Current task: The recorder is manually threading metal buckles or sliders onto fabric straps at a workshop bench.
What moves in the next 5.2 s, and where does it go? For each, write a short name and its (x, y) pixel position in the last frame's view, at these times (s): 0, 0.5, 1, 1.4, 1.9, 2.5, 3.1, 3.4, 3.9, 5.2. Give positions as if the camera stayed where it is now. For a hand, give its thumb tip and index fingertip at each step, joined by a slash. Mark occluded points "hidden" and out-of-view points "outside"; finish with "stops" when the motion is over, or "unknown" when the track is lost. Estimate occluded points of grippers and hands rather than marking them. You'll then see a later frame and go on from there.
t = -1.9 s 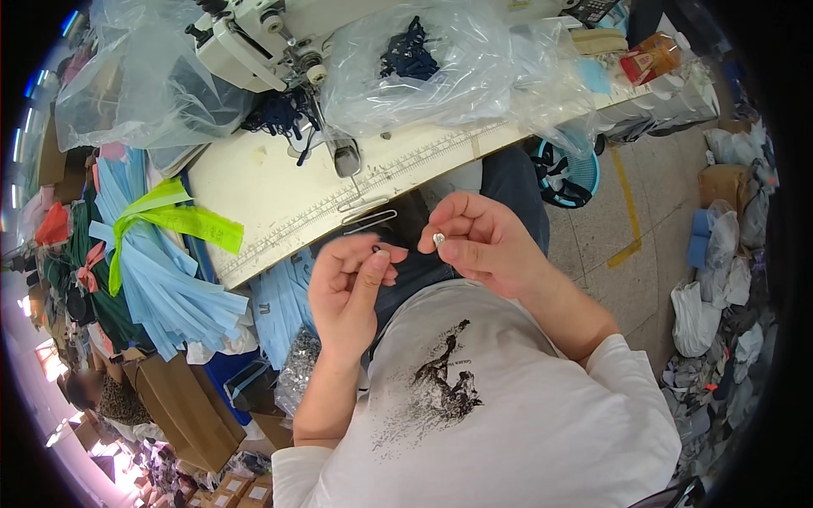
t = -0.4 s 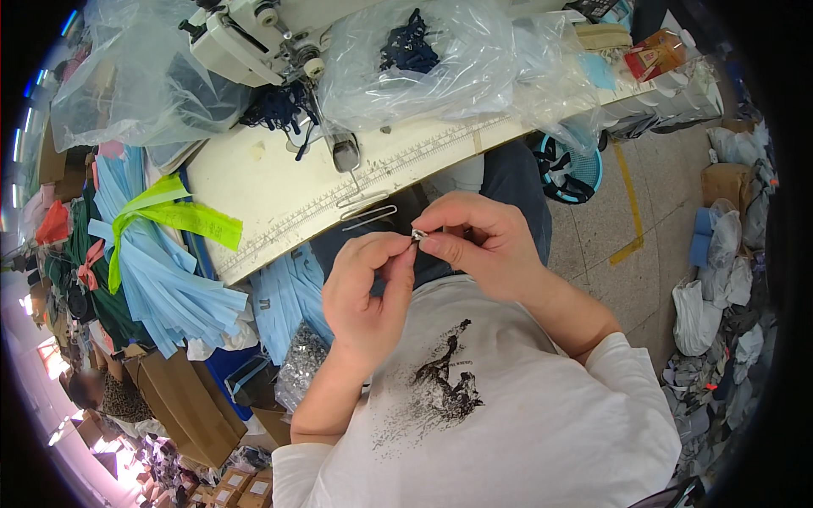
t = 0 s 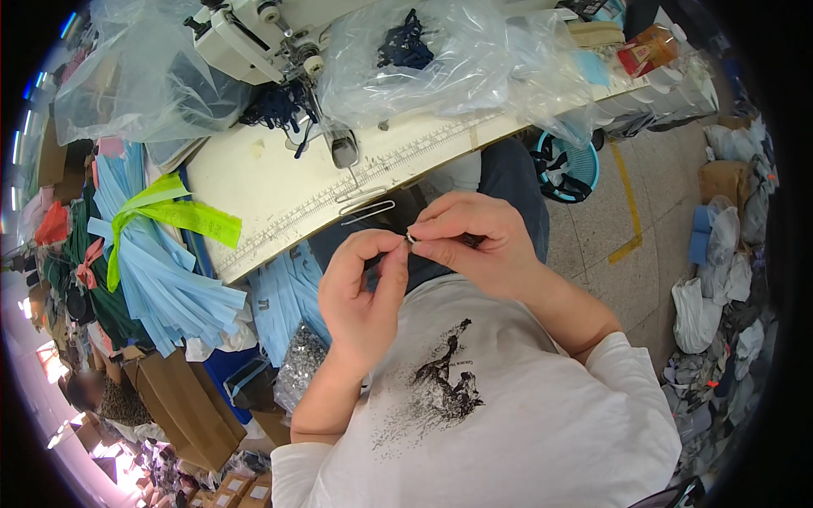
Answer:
small silver metal slider: (412, 237) (409, 263) (394, 302) (391, 284) (415, 240) (419, 227) (425, 235) (427, 227) hidden hidden
short navy fabric strap: (406, 243) (406, 267) (370, 325) (389, 288) (411, 246) (387, 257) (429, 237) (429, 226) (428, 253) (420, 216)
left hand: (400, 255)/(395, 245) (398, 277)/(394, 273) (386, 308)/(382, 306) (386, 299)/(379, 293) (406, 259)/(400, 248) (410, 244)/(406, 235) (415, 246)/(398, 222) (423, 241)/(416, 224) (425, 259)/(414, 240) (409, 232)/(403, 219)
right hand: (426, 249)/(418, 233) (422, 274)/(414, 257) (409, 309)/(400, 300) (407, 290)/(396, 281) (427, 250)/(423, 233) (436, 238)/(425, 218) (442, 240)/(435, 226) (441, 225)/(432, 220) (446, 209)/(440, 194) (437, 224)/(441, 195)

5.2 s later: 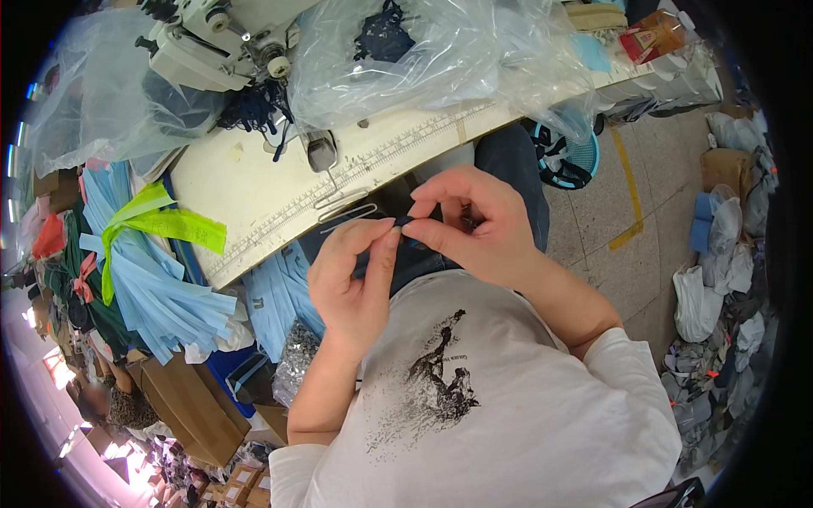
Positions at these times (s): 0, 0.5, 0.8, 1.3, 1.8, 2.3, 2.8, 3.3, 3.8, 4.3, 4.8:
small silver metal slider: hidden (385, 230) (388, 241) (361, 258) hidden hidden hidden hidden hidden hidden hidden
short navy fabric strap: (401, 222) (395, 227) (405, 216) (374, 219) hidden hidden hidden hidden hidden hidden hidden
small silver metal slider: hidden hidden hidden hidden (468, 173) (443, 197) (417, 222) (427, 228) (413, 235) (405, 237) (373, 235)
short navy fabric strap: hidden hidden hidden hidden (280, 158) (283, 199) (389, 245) (391, 244) (398, 245) (397, 243) (357, 238)
left hand: (391, 238)/(383, 225) (390, 241)/(379, 222) (390, 252)/(380, 236) (350, 263)/(347, 237) (289, 149)/(279, 148) (278, 207)/(282, 188) (369, 244)/(380, 231) (382, 251)/(390, 239) (388, 259)/(383, 244) (392, 263)/(384, 242) (371, 246)/(361, 228)
right hand: (419, 231)/(423, 200) (415, 225)/(409, 210) (428, 188)/(420, 192) (398, 174)/(391, 174) (484, 145)/(469, 128) (454, 186)/(425, 200) (428, 220)/(412, 215) (435, 217)/(425, 221) (423, 236)/(405, 227) (417, 241)/(401, 226) (395, 242)/(387, 230)

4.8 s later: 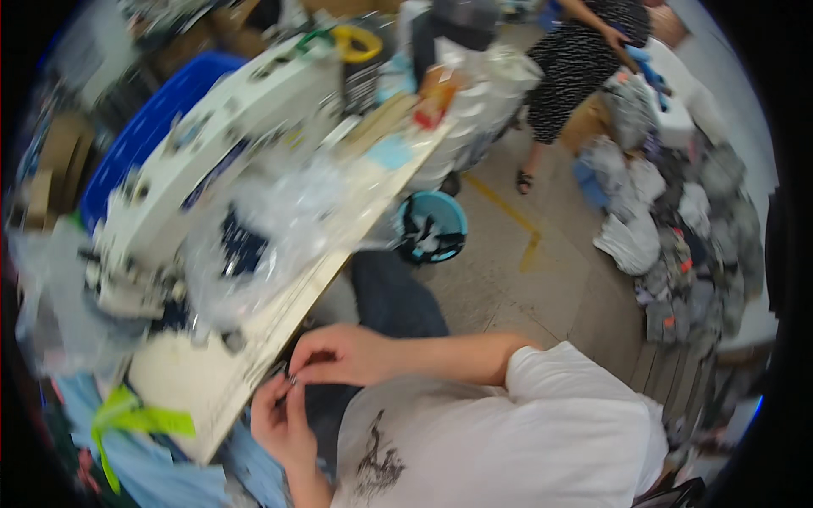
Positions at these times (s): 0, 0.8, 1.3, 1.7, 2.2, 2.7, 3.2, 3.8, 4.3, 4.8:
small silver metal slider: (291, 380) (286, 387) (304, 385) (300, 392) (308, 388) (302, 377) (307, 385) (302, 385) hidden hidden
short navy fabric strap: (285, 386) (286, 397) (307, 389) (306, 389) (308, 379) (305, 370) (305, 365) (300, 372) (298, 371) hidden
left hand: (296, 388)/(283, 378) (297, 387)/(278, 386) (315, 386)/(293, 386) (311, 393)/(297, 384) (320, 387)/(305, 377) (307, 384)/(294, 374) (315, 391)/(302, 379) (311, 382)/(292, 373) (306, 393)/(292, 380) (239, 370)/(229, 354)
right hand: (307, 379)/(299, 373) (300, 360)/(299, 358) (309, 362)/(305, 366) (317, 379)/(313, 376) (313, 370)/(310, 364) (314, 375)/(311, 366) (310, 348)/(310, 351) (303, 364)/(302, 362) (300, 352)/(299, 351) (245, 247)/(244, 235)

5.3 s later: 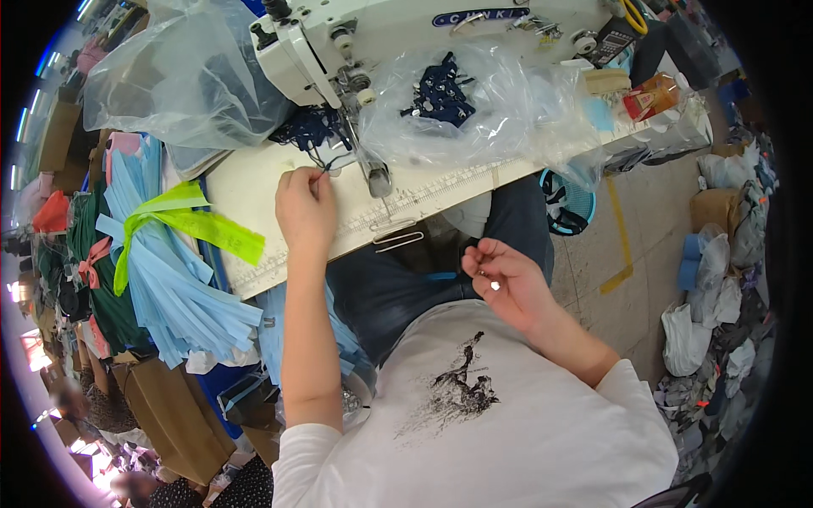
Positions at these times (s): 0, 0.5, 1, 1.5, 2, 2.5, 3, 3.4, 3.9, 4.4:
small silver metal slider: (481, 271) (457, 255) (459, 262) (457, 265) (455, 268) (453, 268) (445, 264) stops
short navy fabric strap: (320, 171) (325, 217) (410, 264) (427, 269) (445, 275) (444, 276) (443, 272) (443, 269) (441, 271) hidden
left hand: (325, 177)/(318, 177) (321, 223)/(328, 210) (402, 271)/(409, 253) (430, 278)/(432, 276) (434, 283)/(432, 278) (438, 286)/(436, 285) (440, 281)/(438, 272) stops
right hand: (487, 256)/(483, 244) (469, 244)/(452, 242) (474, 247)/(452, 258) (466, 258)/(444, 253) (464, 263)/(456, 260) (459, 268)/(451, 263) (450, 270)/(447, 260) (450, 262)/(443, 255) (456, 272)/(444, 257) (452, 272)/(441, 256)

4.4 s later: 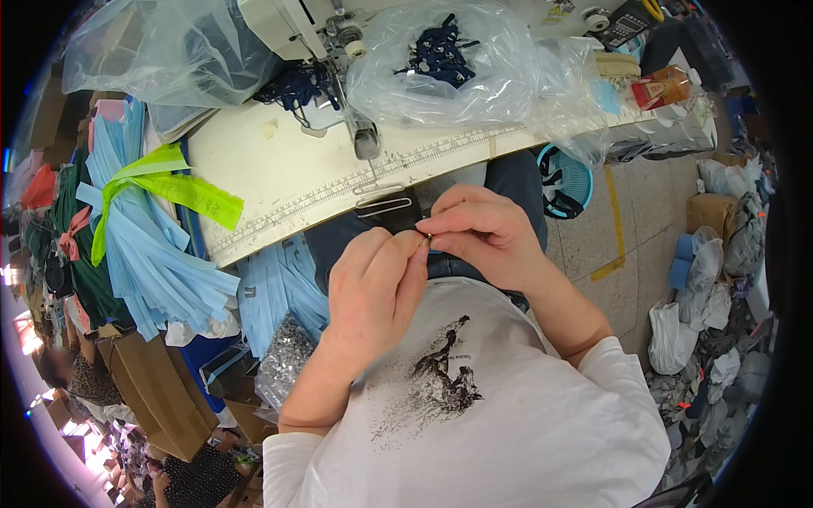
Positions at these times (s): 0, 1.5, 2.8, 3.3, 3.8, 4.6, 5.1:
small silver metal slider: (428, 236) hidden (374, 275) (389, 264) (380, 275) stops
short navy fabric strap: hidden hidden (362, 284) (388, 275) (392, 265) (392, 253) (394, 244)
left hand: (419, 254)/(417, 243) (362, 328)/(346, 325) (386, 288)/(370, 267) (394, 276)/(380, 264) (398, 277)/(385, 254) (389, 270)/(377, 252) (385, 280)/(374, 266)
right hand: (438, 245)/(426, 226) (376, 302)/(368, 291) (410, 258)/(401, 228) (417, 271)/(404, 259) (414, 258)/(407, 252) (408, 259)/(402, 239) (419, 221)/(413, 223)

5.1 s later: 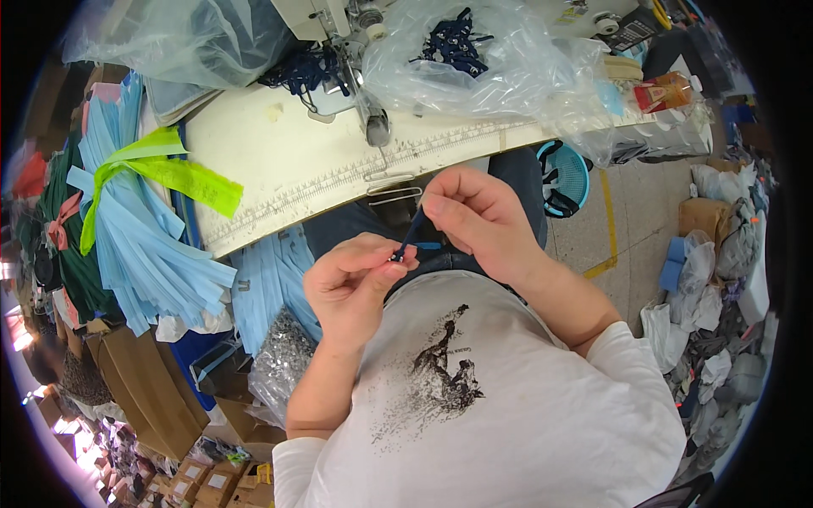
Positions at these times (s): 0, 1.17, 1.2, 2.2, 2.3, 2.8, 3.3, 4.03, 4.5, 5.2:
small silver metal slider: hidden hidden hidden (456, 238) (458, 235) (448, 236) (438, 238) (421, 239) (413, 240) (407, 253)
short navy fabric strap: hidden hidden hidden (416, 245) (425, 248) (408, 244) (422, 244) (414, 245) (411, 251) (406, 262)
left hand: (399, 268)/(390, 253) (315, 136)/(305, 124) (312, 122)/(303, 109) (410, 262)/(411, 237) (414, 261)/(417, 237) (402, 251)/(408, 245) (404, 259)/(403, 247) (406, 259)/(404, 247) (406, 253)/(402, 241) (415, 259)/(400, 250)
right hand: (439, 207)/(432, 210) (508, 136)/(498, 112) (490, 174)/(481, 147) (468, 233)/(451, 230) (471, 233)/(453, 229) (461, 234)/(444, 220) (453, 236)/(443, 221) (436, 251)/(430, 220) (432, 249)/(423, 216) (438, 227)/(435, 195)

